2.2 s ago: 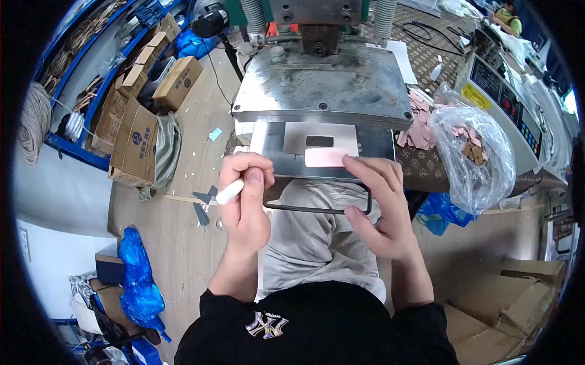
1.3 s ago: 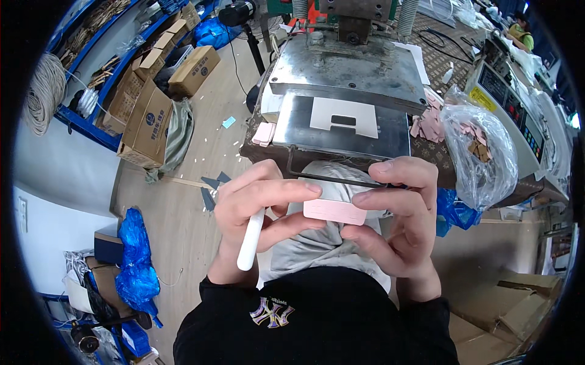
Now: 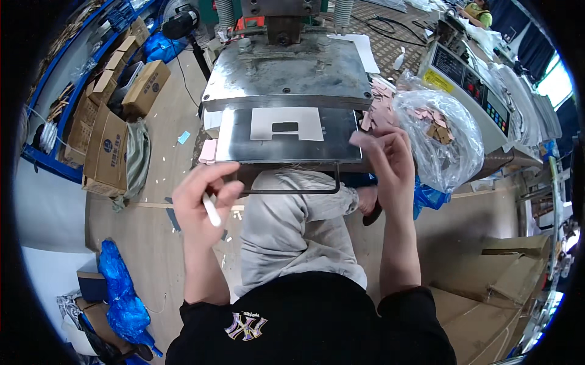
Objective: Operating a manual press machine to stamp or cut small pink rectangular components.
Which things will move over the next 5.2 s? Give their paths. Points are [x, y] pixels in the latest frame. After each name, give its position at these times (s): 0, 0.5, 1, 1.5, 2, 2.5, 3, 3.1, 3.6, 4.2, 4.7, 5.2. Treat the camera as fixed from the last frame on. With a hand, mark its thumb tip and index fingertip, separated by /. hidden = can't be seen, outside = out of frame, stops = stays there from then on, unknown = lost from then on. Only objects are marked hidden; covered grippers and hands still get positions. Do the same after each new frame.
white-handled awl: [208, 204] [189, 149] [198, 147] [190, 146] [200, 141] [280, 149] [279, 152] [280, 152] [288, 151] [294, 151] [295, 152] [306, 146]
small pink rectangular tag: hidden [211, 150] [214, 146] [212, 146] [215, 135] [290, 131] [286, 129] [286, 129] [290, 128] [288, 128] [287, 127] [293, 126]
left hand: [244, 186]/[232, 165] [195, 152]/[189, 153] [209, 151]/[202, 156] [205, 150]/[202, 154] [215, 139]/[212, 141] [271, 151]/[282, 131] [271, 155]/[277, 131] [272, 154]/[278, 131] [281, 156]/[282, 131] [286, 155]/[288, 128] [290, 154]/[291, 127] [297, 151]/[300, 128]
right hand: [370, 147]/[369, 149] [384, 113]/[393, 107] [385, 118]/[392, 113] [385, 118]/[390, 113] [384, 120]/[389, 112] [316, 163]/[314, 136] [299, 166]/[300, 132] [300, 165]/[300, 132] [299, 170]/[303, 125] [302, 173]/[301, 130] [311, 173]/[310, 135] [394, 151]/[395, 109]

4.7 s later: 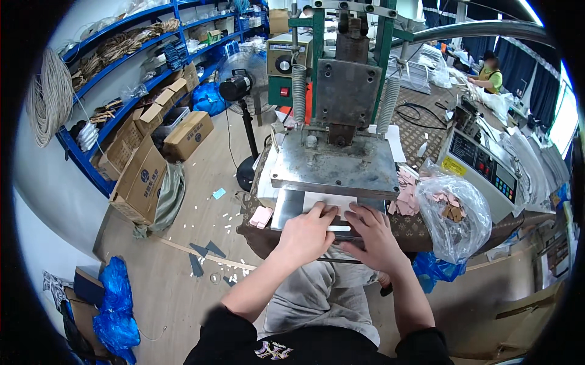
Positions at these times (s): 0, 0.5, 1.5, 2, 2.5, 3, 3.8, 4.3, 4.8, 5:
white-handled awl: [335, 228] [343, 224] [336, 244] [328, 242] [320, 256] [250, 289] [258, 269] [306, 247] stops
small pink rectangular tag: [331, 208] [335, 207] [332, 195] hidden hidden hidden hidden hidden hidden hidden
sliding metal tray with handle: [335, 218] [335, 218] [330, 204] [332, 209] stops
chrome press lever: [475, 29] [475, 29] hidden hidden [464, 198] [459, 200] [474, 187] [471, 180] [469, 175] [474, 187]
steel upper press plate: [336, 161] [336, 161] [336, 161] [337, 169] [336, 179] [336, 180] [342, 179] [342, 176] [347, 176] [351, 182]
left hand: [331, 230]/[334, 208] [336, 228]/[340, 209] [325, 245]/[331, 235] [320, 245]/[327, 232] [330, 254]/[332, 245] outside [251, 291]/[275, 229] [322, 241]/[319, 233] [327, 242]/[319, 245] [327, 242]/[317, 244]
right hand: [345, 246]/[348, 216] [412, 231]/[415, 199] unknown

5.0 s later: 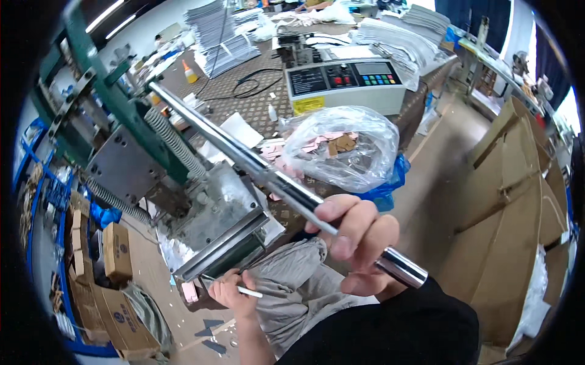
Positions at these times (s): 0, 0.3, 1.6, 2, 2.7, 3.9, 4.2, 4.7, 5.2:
white-handled awl: [239, 289] [232, 289] [237, 290] [236, 289] [249, 286] [259, 280] [257, 281] stops
chrome press lever: [261, 171] [283, 169] [267, 179] [267, 179] [267, 179] [233, 157] [228, 167] [241, 159] [240, 169]
steel upper press plate: [208, 219] [204, 227] [200, 225] [200, 225] [200, 225] [176, 240] [175, 241] [180, 237] [183, 240]
handful of pink tags: hidden hidden [317, 142] [317, 145] [304, 146] hidden hidden hidden hidden
left hand: [247, 270]/[242, 279] [239, 273]/[236, 281] [242, 275]/[238, 282] [239, 272]/[236, 281] [250, 270]/[246, 277] [257, 265]/[251, 270] stops
right hand: [342, 290]/[361, 265] [329, 298]/[344, 272] [319, 140]/[327, 129] [320, 144]/[326, 138] [353, 170]/[329, 150] [424, 216]/[415, 215] [420, 220]/[407, 223] [416, 221]/[412, 216] [414, 221]/[408, 222]

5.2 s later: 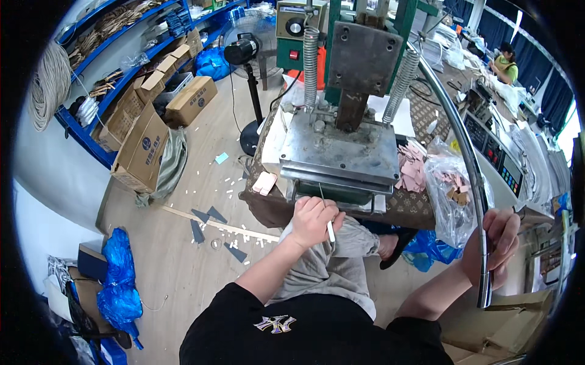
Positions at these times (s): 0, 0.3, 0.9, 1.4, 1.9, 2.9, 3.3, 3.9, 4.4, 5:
white-handled awl: [329, 224] [326, 223] [326, 223] [289, 234] [229, 254] [296, 293] [227, 267] [268, 285] [308, 227] [321, 219]
chrome press lever: [471, 160] [473, 166] [473, 165] [475, 173] [470, 171] [469, 181] [472, 188] [476, 187] [481, 171] [480, 163]
left hand: [340, 213]/[335, 213] [339, 212]/[332, 213] [339, 213]/[332, 213] [325, 237]/[323, 210] outside/[297, 358] [353, 339]/[380, 344] outside [262, 334]/[293, 251] [324, 215]/[322, 206] [336, 212]/[329, 208]
right hand: [500, 271]/[489, 273] [500, 275]/[485, 275] [497, 274]/[485, 278] [496, 275]/[487, 279] [501, 280]/[497, 284] [482, 325]/[505, 260] [479, 300]/[497, 260] [488, 290]/[505, 260] [499, 292]/[507, 266] [505, 292]/[511, 267]

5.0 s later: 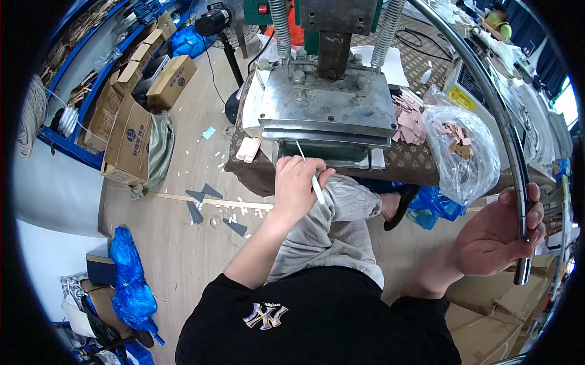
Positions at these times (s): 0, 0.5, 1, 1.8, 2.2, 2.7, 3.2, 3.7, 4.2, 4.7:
white-handled awl: [314, 182] [311, 180] [309, 207] [292, 153] [293, 155] [319, 172] [319, 172] [269, 194] [261, 224] [262, 223]
small pink rectangular tag: hidden hidden [326, 132] [326, 132] [326, 132] [326, 132] [325, 132] [330, 170] [326, 207] [325, 211]
steel upper press plate: [329, 99] [330, 91] [331, 85] stops
left hand: [330, 172]/[322, 169] [329, 172]/[321, 171] [327, 199]/[319, 190] [314, 141]/[312, 142] [315, 142]/[313, 145] [330, 161]/[331, 153] [330, 161]/[330, 151] [299, 176]/[297, 177] [298, 203]/[296, 205] [304, 206]/[304, 204]

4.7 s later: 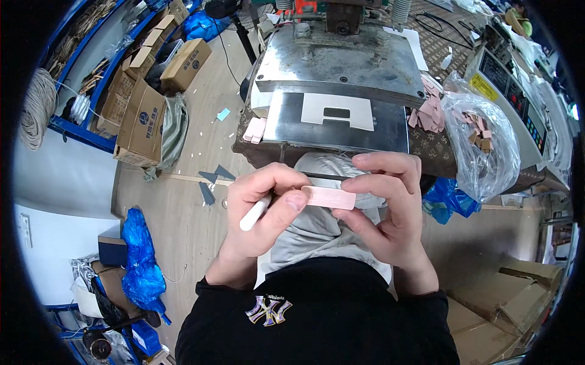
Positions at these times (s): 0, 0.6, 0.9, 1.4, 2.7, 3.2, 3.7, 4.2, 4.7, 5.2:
white-handled awl: [259, 208] [277, 188] [245, 158] [230, 138] [320, 114] [324, 140] [327, 140] [335, 137] [340, 133] [326, 188]
small pink rectangular tag: [328, 198] [367, 171] [428, 121] [424, 120] hidden hidden hidden hidden hidden hidden
small pink rectangular tag: hidden hidden hidden [257, 128] [332, 119] [338, 114] stops
left hand: [305, 191]/[305, 189] [310, 171]/[314, 169] [264, 140]/[267, 138] [242, 132]/[236, 134] [311, 120]/[316, 109] [318, 142]/[328, 120] [321, 141]/[330, 118] [331, 140]/[339, 114] [333, 138]/[343, 114] [330, 181]/[330, 167]
right hand: [339, 211]/[346, 188] [381, 183]/[388, 165] [428, 128]/[434, 118] [430, 125]/[438, 114] [373, 155]/[378, 125] [346, 161]/[354, 124] [345, 155]/[353, 118] [342, 155]/[351, 114] [374, 160]/[385, 122] unknown

